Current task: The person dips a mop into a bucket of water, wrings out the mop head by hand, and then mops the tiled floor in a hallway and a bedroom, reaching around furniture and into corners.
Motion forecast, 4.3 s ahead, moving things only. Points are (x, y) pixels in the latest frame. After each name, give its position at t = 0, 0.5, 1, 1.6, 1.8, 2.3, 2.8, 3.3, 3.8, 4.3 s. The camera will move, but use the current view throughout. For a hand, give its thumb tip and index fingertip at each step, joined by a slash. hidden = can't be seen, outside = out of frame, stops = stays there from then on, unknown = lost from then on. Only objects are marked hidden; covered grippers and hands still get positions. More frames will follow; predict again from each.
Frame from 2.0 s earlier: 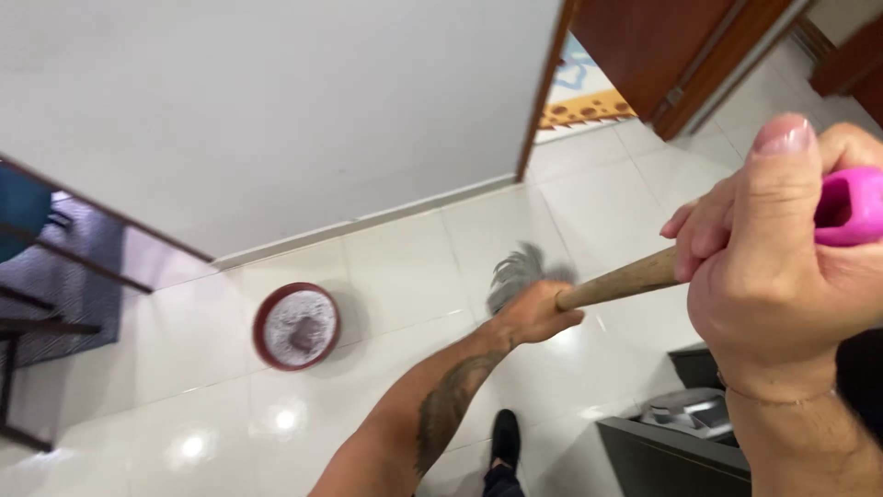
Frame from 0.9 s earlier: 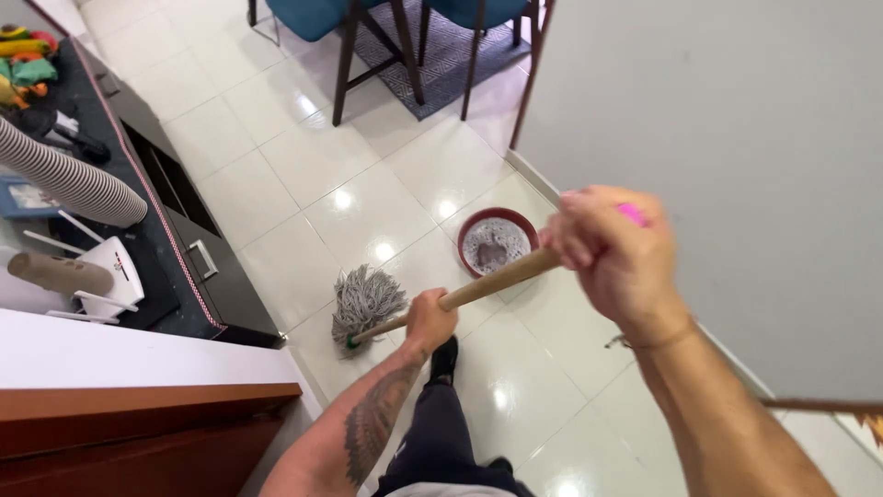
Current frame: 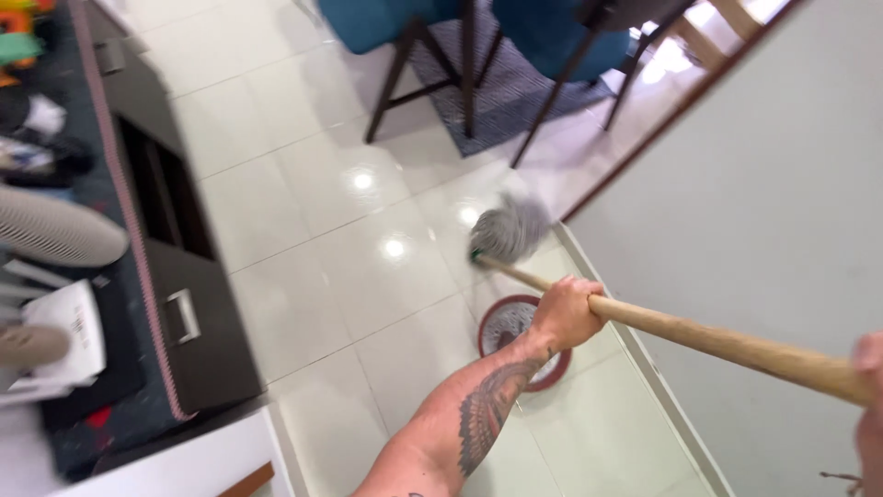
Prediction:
wooden-handled string mop: (604, 306) (418, 357) (626, 306) (619, 335) (483, 413) outside outside outside outside outside
left hand: (602, 305)/(603, 304) (407, 348)/(406, 349) (596, 294)/(585, 293) (587, 326)/(580, 314) (474, 377)/(466, 369) (480, 436)/(474, 432) outside outside outside/(747, 492) outside
right hand: (697, 362)/(689, 398) (626, 309)/(650, 346) outside outside (729, 385)/(726, 425) outside outside outside outside outside

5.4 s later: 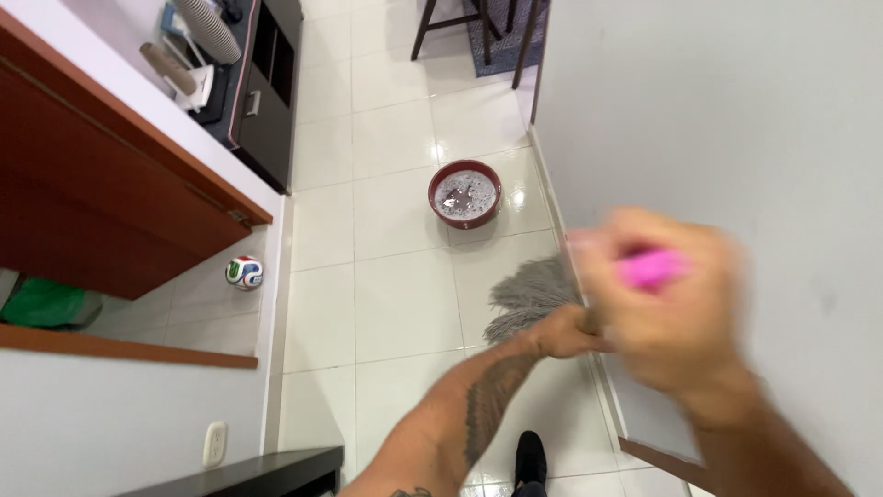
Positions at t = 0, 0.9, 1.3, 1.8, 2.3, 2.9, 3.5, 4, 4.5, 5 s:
wooden-handled string mop: (588, 322) (319, 399) (442, 407) (588, 492) (337, 465) outside outside outside outside outside
left hand: (617, 344)/(607, 341) (357, 393)/(353, 392) (462, 397)/(455, 390) (612, 460)/(605, 447) (384, 426)/(379, 421) (442, 471)/(431, 454) outside outside outside outside
right hand: (582, 235)/(599, 286) (314, 353)/(339, 385) (466, 391)/(509, 445) outside (363, 458)/outside outside outside outside unknown

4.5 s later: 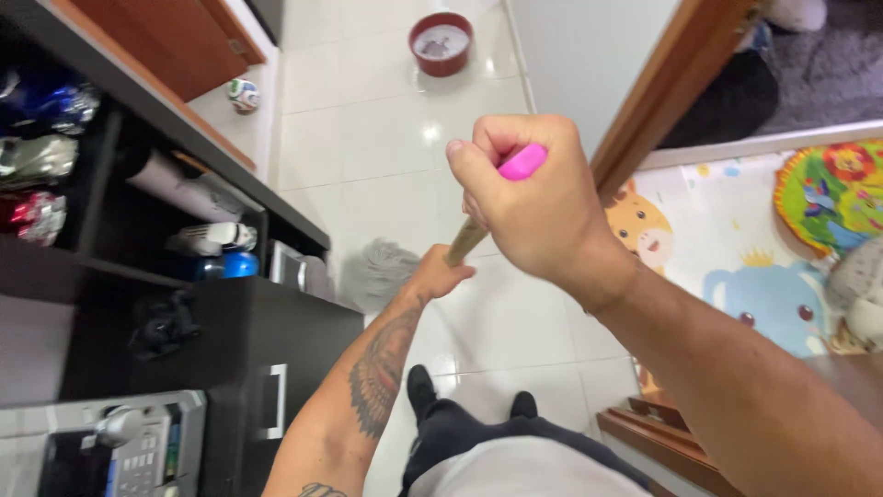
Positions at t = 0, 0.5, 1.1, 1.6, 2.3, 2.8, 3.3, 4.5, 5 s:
wooden-handled string mop: (458, 251) (619, 326) (428, 382) (591, 430) outside outside outside outside outside
left hand: (472, 271)/(461, 274) (640, 346)/(644, 333) (456, 359)/(448, 361) (589, 406)/(575, 390) (514, 494)/(523, 479) outside/(505, 485) outside outside outside
right hand: (455, 151)/(494, 198) (633, 274)/(653, 327) (472, 329)/(490, 375) outside outside outside outside unknown

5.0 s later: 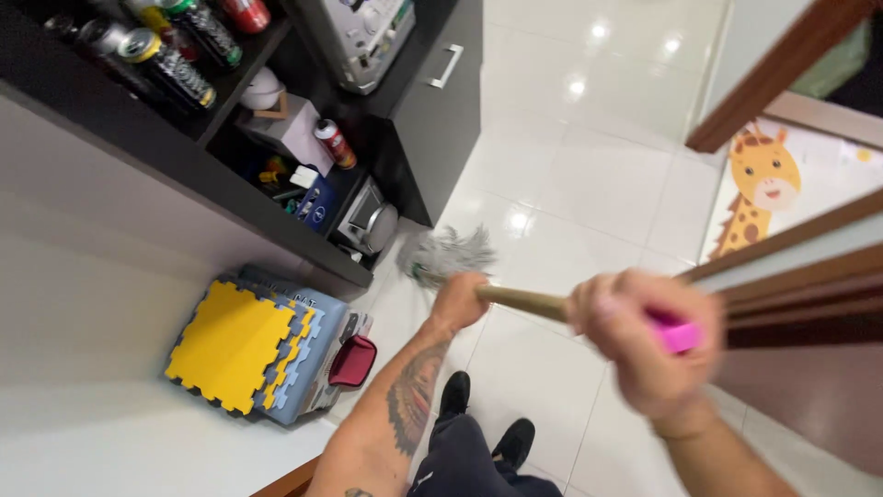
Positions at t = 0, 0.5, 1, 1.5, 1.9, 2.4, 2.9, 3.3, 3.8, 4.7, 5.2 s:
wooden-handled string mop: (497, 295) (470, 252) (444, 280) (505, 301) (631, 188) (624, 300) (561, 485) (676, 417) (767, 373) outside outside
left hand: (485, 295)/(486, 293) (486, 265)/(482, 271) (454, 284)/(452, 287) (491, 327)/(487, 326) (602, 216)/(591, 219) (594, 296)/(583, 294) (520, 430)/(519, 440) (597, 370)/(595, 378) (730, 293)/(717, 286) (692, 494)/(673, 493) (866, 395)/(848, 370)
right hand: (614, 308)/(630, 345) (595, 119)/(634, 164) (506, 95)/(551, 105) (570, 156)/(621, 153) (840, 49)/outside (861, 192)/outside (681, 449)/(741, 438) outside outside outside outside

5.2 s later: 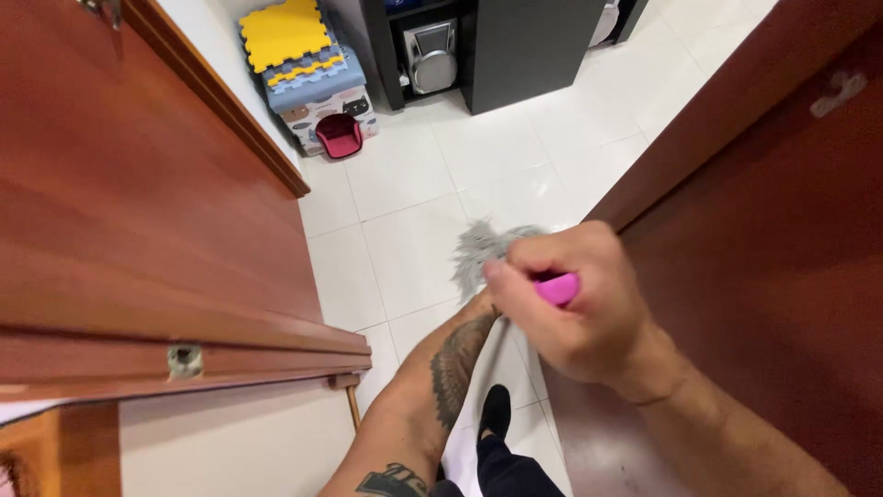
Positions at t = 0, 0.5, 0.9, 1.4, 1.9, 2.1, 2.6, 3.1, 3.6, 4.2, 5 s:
wooden-handled string mop: (499, 287) (412, 352) (455, 318) (486, 188) (453, 88) (452, 68) outside (533, 22) outside outside outside
left hand: (561, 296)/(568, 278) (428, 343)/(421, 338) (466, 325)/(461, 328) (486, 200)/(492, 205) (470, 121)/(463, 114) (465, 100)/(461, 93) (526, 66)/(512, 71) (579, 68)/(577, 80) (618, 14)/(611, 10) (653, 10)/outside (715, 4)/outside
right hand: (501, 270)/(552, 323) (426, 319)/(472, 390) (502, 222)/(545, 284) (462, 185)/(501, 208) (434, 79)/(454, 89) (442, 47)/(454, 60) outside outside outside outside outside

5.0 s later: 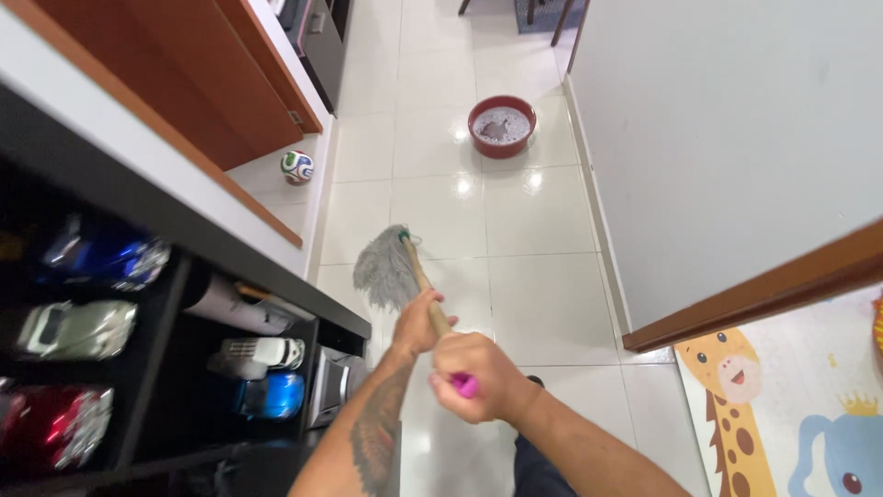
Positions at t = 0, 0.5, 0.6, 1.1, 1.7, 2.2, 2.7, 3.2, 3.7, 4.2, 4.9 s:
wooden-handled string mop: (436, 315) (489, 225) (522, 204) (578, 129) (529, 65) (477, 40) (543, 95) (721, 147) (656, 317) outside outside
left hand: (458, 323)/(440, 301) (480, 247)/(480, 232) (509, 231)/(512, 213) (596, 159)/(586, 165) (546, 99)/(541, 97) (487, 71)/(482, 73) (545, 152)/(531, 151) (706, 215)/(717, 199) (637, 343)/(636, 330) (669, 471)/(643, 464) outside
right hand: (440, 380)/(469, 384) (533, 241)/(554, 249) (578, 202)/(588, 213) (551, 121)/(576, 128) (505, 63)/(523, 56) (487, 8)/(493, 9) outside/(633, 16) outside/(839, 62) (839, 246)/(834, 339) outside outside

